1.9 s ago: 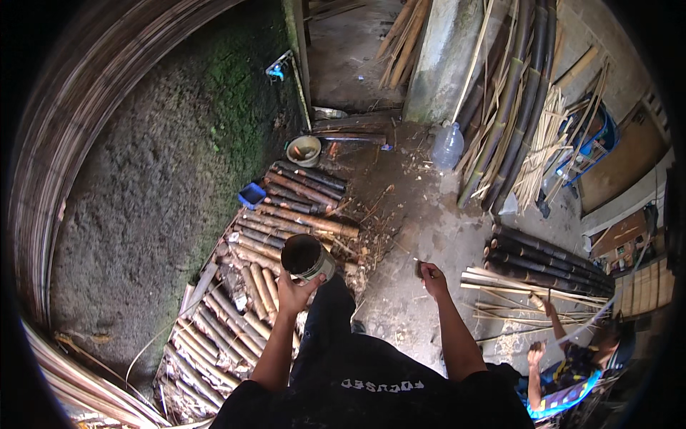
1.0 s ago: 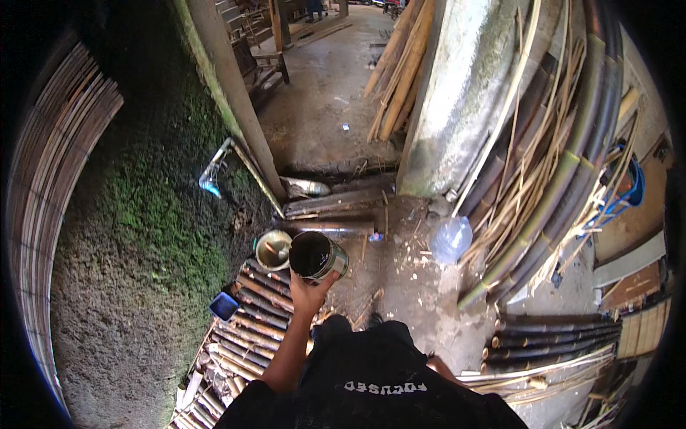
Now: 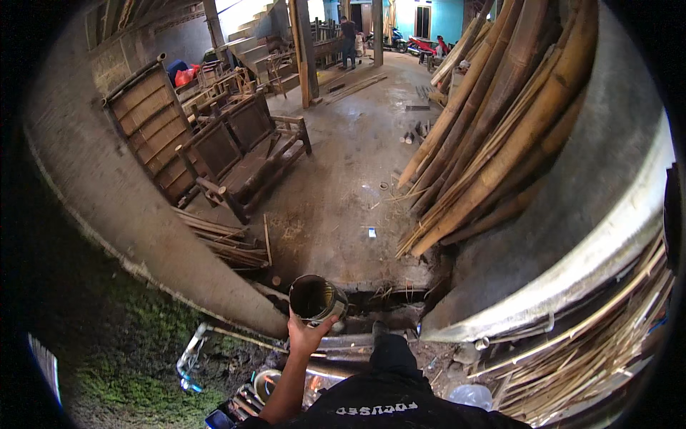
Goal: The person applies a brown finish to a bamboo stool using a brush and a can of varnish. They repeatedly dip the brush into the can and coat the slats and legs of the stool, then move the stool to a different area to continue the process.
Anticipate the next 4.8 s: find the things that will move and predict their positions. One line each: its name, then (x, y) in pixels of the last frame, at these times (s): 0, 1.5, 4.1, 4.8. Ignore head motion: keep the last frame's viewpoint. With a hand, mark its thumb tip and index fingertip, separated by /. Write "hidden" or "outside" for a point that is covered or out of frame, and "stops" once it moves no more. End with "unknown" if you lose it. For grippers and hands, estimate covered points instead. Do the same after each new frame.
green varnish can: (316, 300) (358, 102) (408, 52) (417, 48)
wooden-handled paintbrush: hidden (375, 91) (413, 51) (422, 47)
left hand: (336, 319)/(308, 295) (360, 107)/(355, 99) (388, 22)/(388, 17) (400, 51)/(398, 51)
right hand: (425, 382)/(424, 387) (362, 97)/(373, 94) (406, 52)/(412, 52) (415, 48)/(421, 48)

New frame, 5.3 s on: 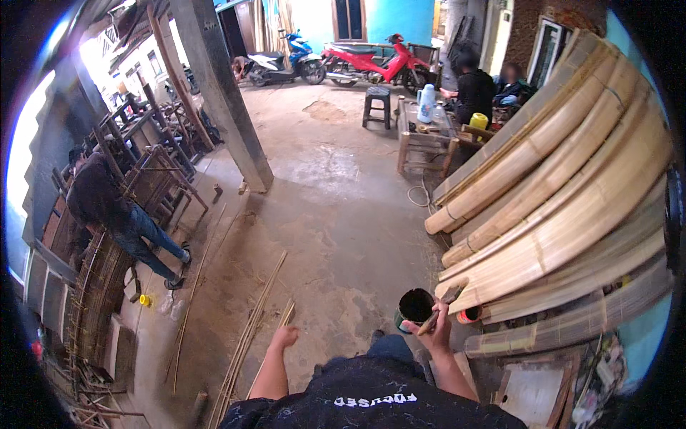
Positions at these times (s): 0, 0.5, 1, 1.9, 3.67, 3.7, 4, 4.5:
green varnish can: (414, 310) (375, 168) (346, 105) (323, 65) (261, 56) (259, 55) (249, 56) (234, 60)
wooden-handled paintbrush: (443, 304) (395, 160) (360, 97) (330, 61) (264, 53) (262, 52) (251, 53) (237, 57)
left hand: (297, 331)/(296, 332) (290, 285)/(289, 290) (296, 138)/(296, 142) (278, 65)/(275, 66) (252, 34)/(254, 34) (251, 34)/(253, 34) (242, 37)/(244, 37) (225, 43)/(226, 43)
right hand: (404, 325)/(435, 305) (371, 179)/(389, 161) (343, 110)/(357, 102) (321, 68)/(329, 62) (261, 57)/(262, 54) (260, 56)/(261, 54) (250, 57)/(251, 54) (234, 61)/(236, 58)

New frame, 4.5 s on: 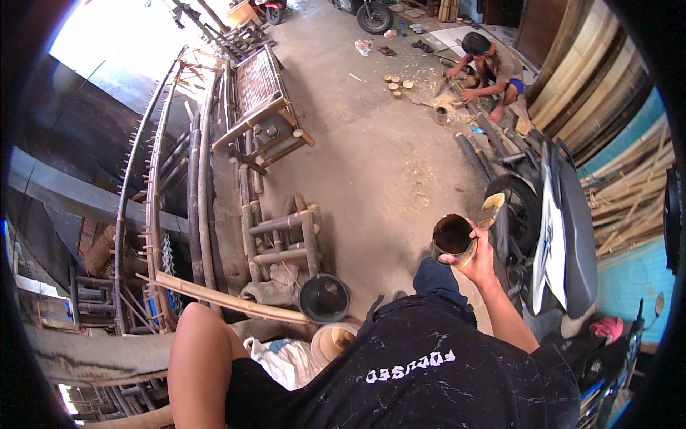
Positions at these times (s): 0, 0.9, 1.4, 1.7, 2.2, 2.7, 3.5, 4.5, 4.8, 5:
green varnish can: (452, 239) (369, 45) (341, 18) (325, 9) (285, 11) (261, 11) (237, 19) (234, 20) (235, 19) (239, 17)
wooden-handled paintbrush: (482, 225) (384, 34) (352, 8) (330, 0) (288, 2) (263, 3) (236, 15) stops
left hand: outside (257, 31)/(256, 31) (273, 107)/(269, 123) (279, 106)/(283, 120) (299, 86)/(302, 88) (251, 61)/(251, 65) (273, 45)/(277, 48) (264, 43)/(267, 48) (245, 22)/(238, 31) (247, 15)/(235, 20)
right hand: (443, 259)/(473, 232) (369, 54)/(379, 39) (341, 22)/(350, 12) (327, 12)/(329, 3) (289, 12)/(288, 5) (264, 11)/(264, 6) (242, 18)/(237, 16) (238, 19)/(234, 17) (241, 16)/(234, 17) (245, 13)/(236, 15)

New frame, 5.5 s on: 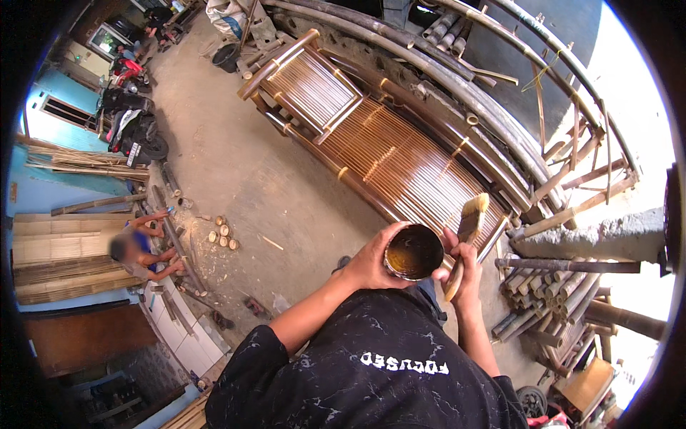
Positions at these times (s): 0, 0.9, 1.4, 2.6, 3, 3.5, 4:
green varnish can: (413, 253) (336, 277) (333, 271) (302, 257) (291, 237) (254, 173) (211, 135)
wooden-handled paintbrush: (465, 241) (354, 278) (351, 273) (298, 261) (286, 228) (277, 147) (270, 104)
left hand: (410, 285)/(405, 222) (346, 304)/(323, 253) (340, 297)/(316, 246) (310, 283)/(290, 235) (302, 259)/(277, 218) (271, 185)/(241, 163) (221, 142)/(199, 131)
right hand: (429, 278)/(453, 249) (342, 272)/(354, 274) (342, 267)/(349, 263) (289, 274)/(294, 262) (280, 241)/(284, 232) (290, 131)/(286, 140) (277, 99)/(275, 102)

